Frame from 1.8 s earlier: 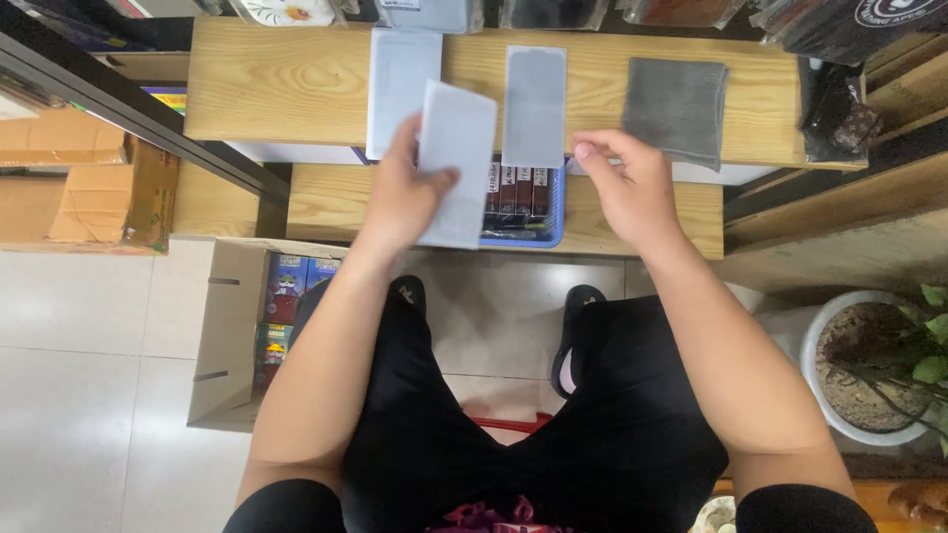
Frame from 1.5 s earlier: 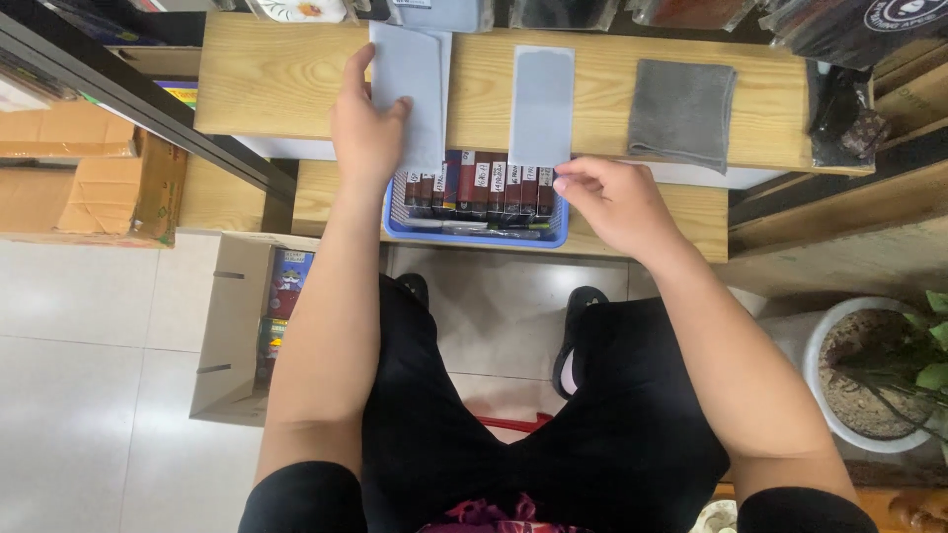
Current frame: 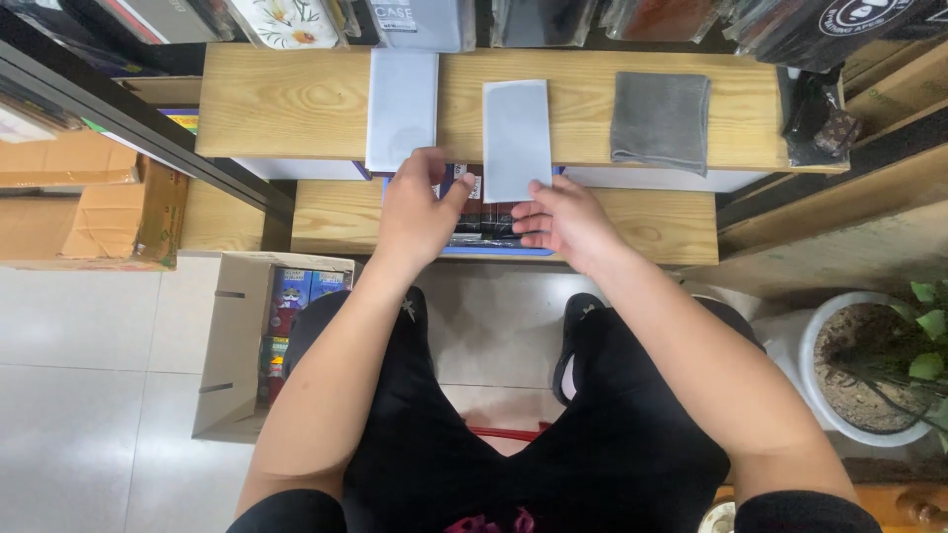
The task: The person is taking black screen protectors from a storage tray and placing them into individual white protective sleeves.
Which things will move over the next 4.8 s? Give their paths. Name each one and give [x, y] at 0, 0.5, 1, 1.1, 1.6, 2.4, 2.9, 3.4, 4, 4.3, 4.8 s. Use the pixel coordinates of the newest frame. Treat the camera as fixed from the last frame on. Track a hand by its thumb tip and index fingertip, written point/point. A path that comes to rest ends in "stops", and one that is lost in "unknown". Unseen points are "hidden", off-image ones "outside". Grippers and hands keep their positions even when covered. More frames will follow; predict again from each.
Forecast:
white protective sleeve: [517, 141] [480, 223] [497, 232] [491, 229] [486, 255] [538, 336] [532, 335] [507, 378] [483, 361] [475, 354] [445, 331]
black screen protector: hidden hidden [496, 146] [487, 137] [482, 149] [598, 216] [611, 213] [517, 290] [496, 271] [486, 265] [451, 241]
left hand: [466, 177]/[445, 159] [425, 168]/[524, 178] [456, 190]/[543, 216] [447, 187]/[538, 210] [436, 195]/[540, 219] [508, 268]/[600, 324] [513, 264]/[600, 300] [472, 227]/[563, 259] [447, 214]/[526, 222] [436, 204]/[505, 199] [389, 184]/[482, 188]
right hand: [532, 184]/[525, 190] [486, 287]/[486, 300] [487, 274]/[486, 277] [492, 278]/[485, 281] [563, 217]/[537, 195] [676, 168]/[606, 136] [711, 133]/[635, 116] [577, 203]/[538, 170] [529, 254]/[511, 184] [510, 290]/[479, 219] [479, 385]/[434, 316]

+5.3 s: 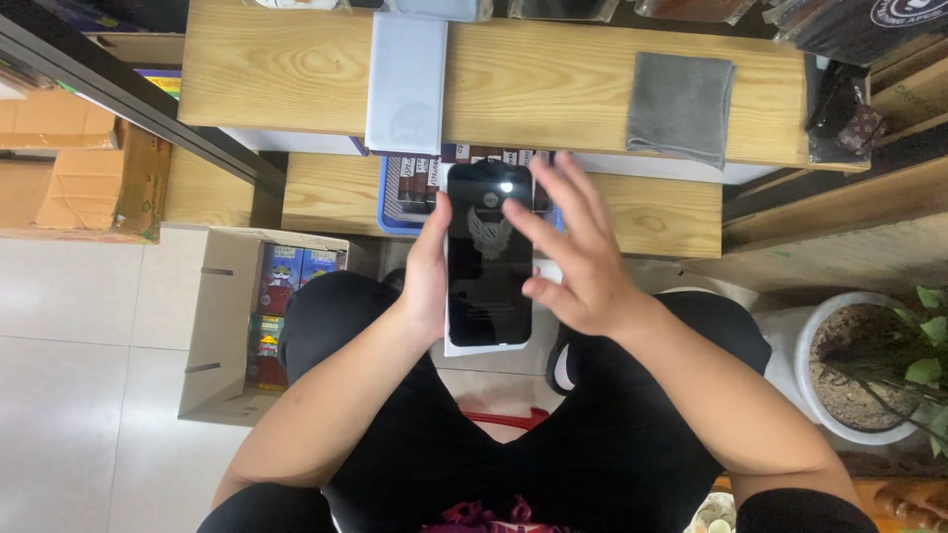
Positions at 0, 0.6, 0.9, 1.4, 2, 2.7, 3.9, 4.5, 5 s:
white protective sleeve: [481, 349] [474, 360] [471, 347] [473, 353] [475, 360] [472, 361] [471, 373] [472, 367] [481, 353]
black screen protector: [489, 255] [492, 269] [480, 249] [471, 242] [496, 268] [492, 267] [510, 289] [500, 270] [499, 258]
left hand: [439, 188]/[519, 195] [451, 192]/[529, 204] [432, 176]/[517, 198] [418, 185]/[512, 207] [452, 202]/[531, 198] [461, 199]/[538, 216] [497, 221]/[556, 248] [471, 213]/[539, 228] [456, 199]/[523, 201]
right hand: [524, 294]/[502, 206] [502, 340]/[464, 260] [485, 394]/[440, 316] [494, 405]/[435, 345] [519, 320]/[471, 256] [528, 323]/[494, 238] [535, 269]/[509, 188] [540, 248]/[526, 168] [537, 251]/[533, 160]

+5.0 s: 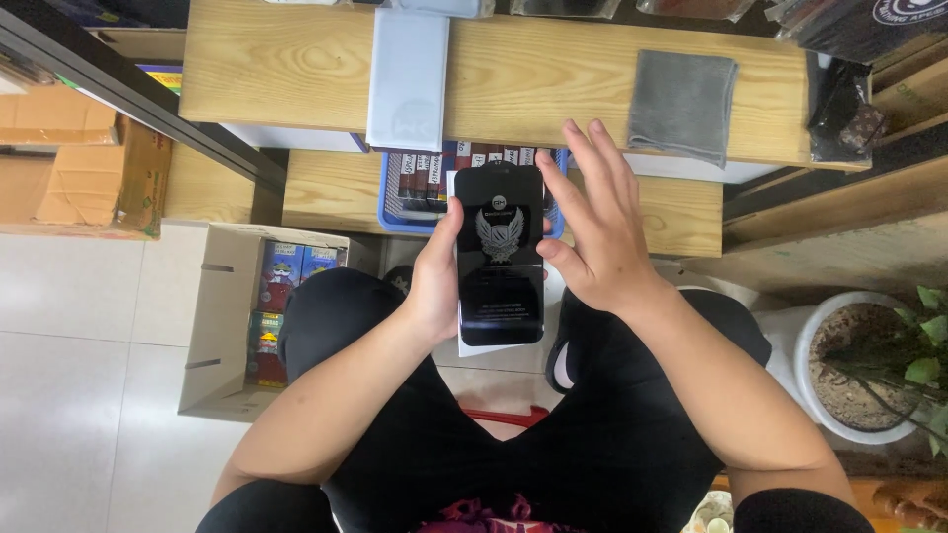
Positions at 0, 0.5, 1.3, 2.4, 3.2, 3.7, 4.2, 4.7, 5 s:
white protective sleeve: [481, 349] [480, 323] [446, 280] [449, 282] [433, 231] [499, 253] [497, 245] [496, 244] [481, 236]
black screen protector: [499, 255] [468, 227] [410, 195] [420, 204] [464, 216] [523, 268] [521, 250] [539, 249] [576, 229]
left hand: [457, 195]/[523, 198] [410, 171]/[497, 169] [338, 158]/[422, 132] [338, 161]/[394, 123] [435, 177]/[432, 143] [542, 268]/[520, 166] [558, 273]/[509, 164] [552, 269]/[501, 164] [503, 234]/[483, 161]
right hand: [538, 248]/[534, 156] [528, 287]/[503, 196] [514, 353]/[472, 270] [528, 345]/[489, 260] [519, 376]/[474, 297] [552, 305]/[515, 221] [542, 247]/[540, 169] [573, 215]/[534, 165] [638, 180]/[548, 175]

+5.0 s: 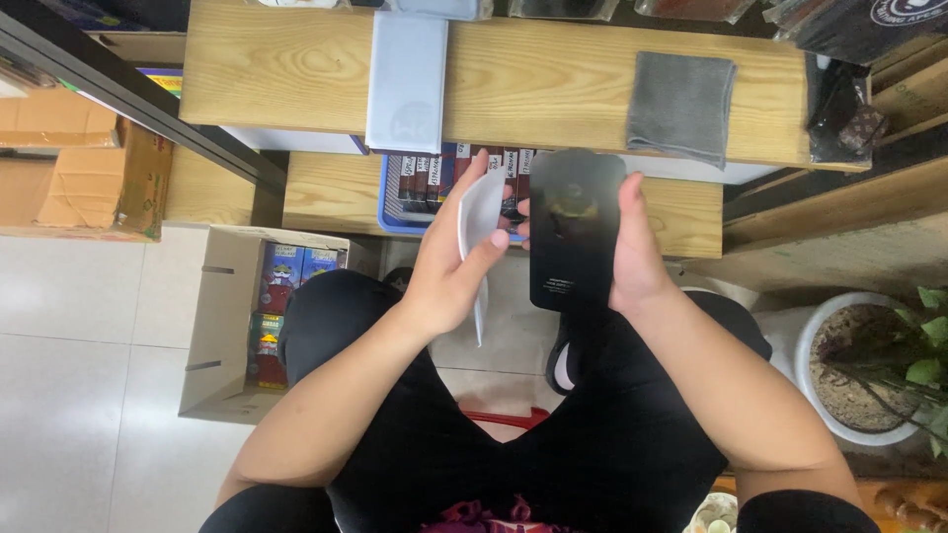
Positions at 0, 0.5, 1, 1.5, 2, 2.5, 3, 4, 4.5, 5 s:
white protective sleeve: [480, 237] [482, 244] [499, 244] [498, 241] [506, 215] [519, 226] [510, 259] [463, 266] [509, 265] [533, 253]
black screen protector: [575, 230] [597, 231] [601, 225] [600, 224] [646, 175] [616, 185] [516, 209] hidden hidden hidden
left hand: [502, 235]/[482, 162] [474, 197]/[506, 205] [493, 210]/[497, 223] [495, 199]/[498, 207] [490, 218]/[496, 211] [508, 235]/[514, 224] [517, 228]/[517, 241] [397, 157]/[434, 172] [488, 206]/[493, 224] [533, 256]/[521, 210]
right hand: [637, 180]/[547, 176] [681, 176]/[561, 188] [688, 156]/[548, 189] [680, 181]/[577, 174] [751, 154]/[716, 98] [682, 172]/[684, 123] [523, 259]/[526, 194] [464, 330]/[471, 354] [489, 265]/[477, 269] [572, 175]/[558, 209]

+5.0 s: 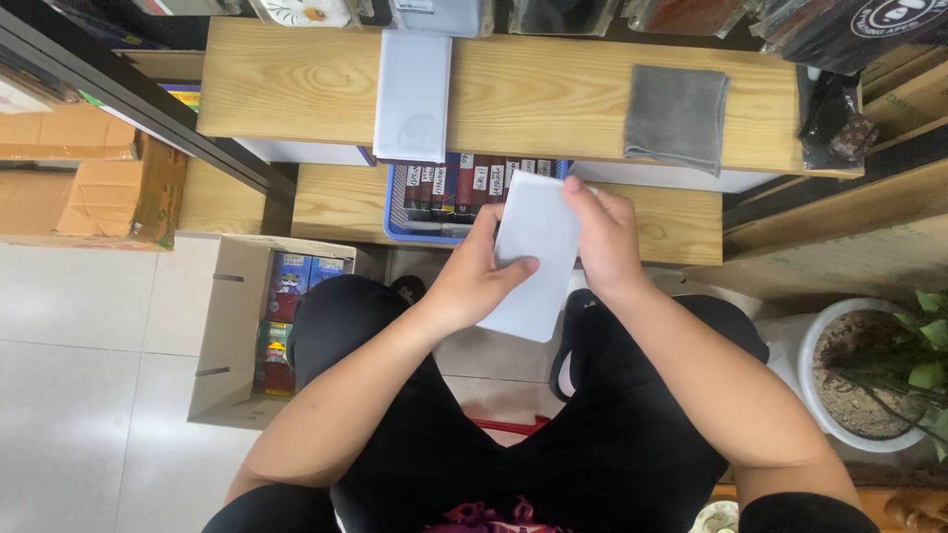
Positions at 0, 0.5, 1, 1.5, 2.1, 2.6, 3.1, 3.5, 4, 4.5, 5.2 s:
white protective sleeve: [533, 256] [425, 100] [421, 84] hidden hidden hidden hidden hidden hidden hidden hidden
stack of white sleeves: [413, 98] [413, 98] [413, 98] [406, 85] [485, 136] [550, 98] [552, 90] [555, 96] [539, 117] [507, 200] [505, 190]
left hand: [533, 259]/[522, 215] [404, 115]/[407, 73] [475, 97]/[396, 49] [441, 106]/[372, 52] [501, 167]/[451, 92] [537, 125]/[514, 76] [546, 127]/[517, 60] [546, 132]/[520, 77] [520, 121]/[509, 92] [503, 185]/[492, 155] [496, 192]/[492, 154]
right hand: [570, 182]/[558, 215] [551, 150]/[536, 171] [528, 148]/[544, 176] [519, 165]/[519, 168] [520, 151]/[506, 155] [557, 120]/[561, 92] [562, 110]/[567, 68] [559, 118]/[568, 82] [546, 146]/[549, 123] [511, 248]/[500, 258] [525, 234]/[494, 266]

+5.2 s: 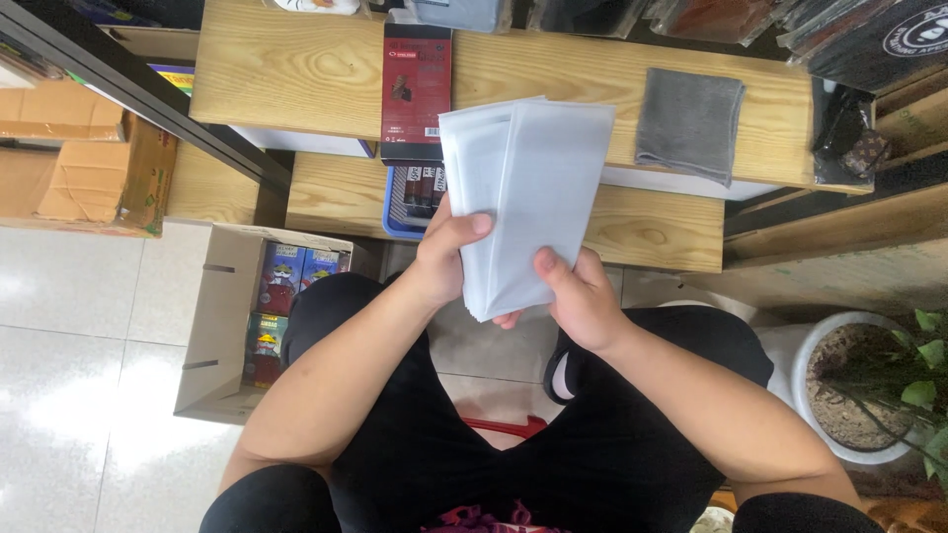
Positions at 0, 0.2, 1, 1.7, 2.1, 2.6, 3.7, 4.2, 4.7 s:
stack of white sleeves: [521, 203] [522, 200] [526, 187] [528, 174] [529, 170] [536, 163] [551, 148] [555, 141] [562, 137]
left hand: [510, 202]/[505, 160] [513, 206]/[510, 160] [509, 199]/[503, 154] [502, 172]/[487, 144] [478, 186]/[477, 142] [498, 168]/[468, 139] [479, 170]/[460, 140] [465, 178]/[466, 151] [457, 195]/[462, 168]
right hand: [538, 247]/[503, 278] [540, 242]/[505, 273] [552, 228]/[511, 260] [571, 216]/[524, 246] [583, 212]/[536, 241] [599, 202]/[542, 232] [637, 181]/[576, 204] [646, 184]/[584, 203] [658, 175]/[596, 197]

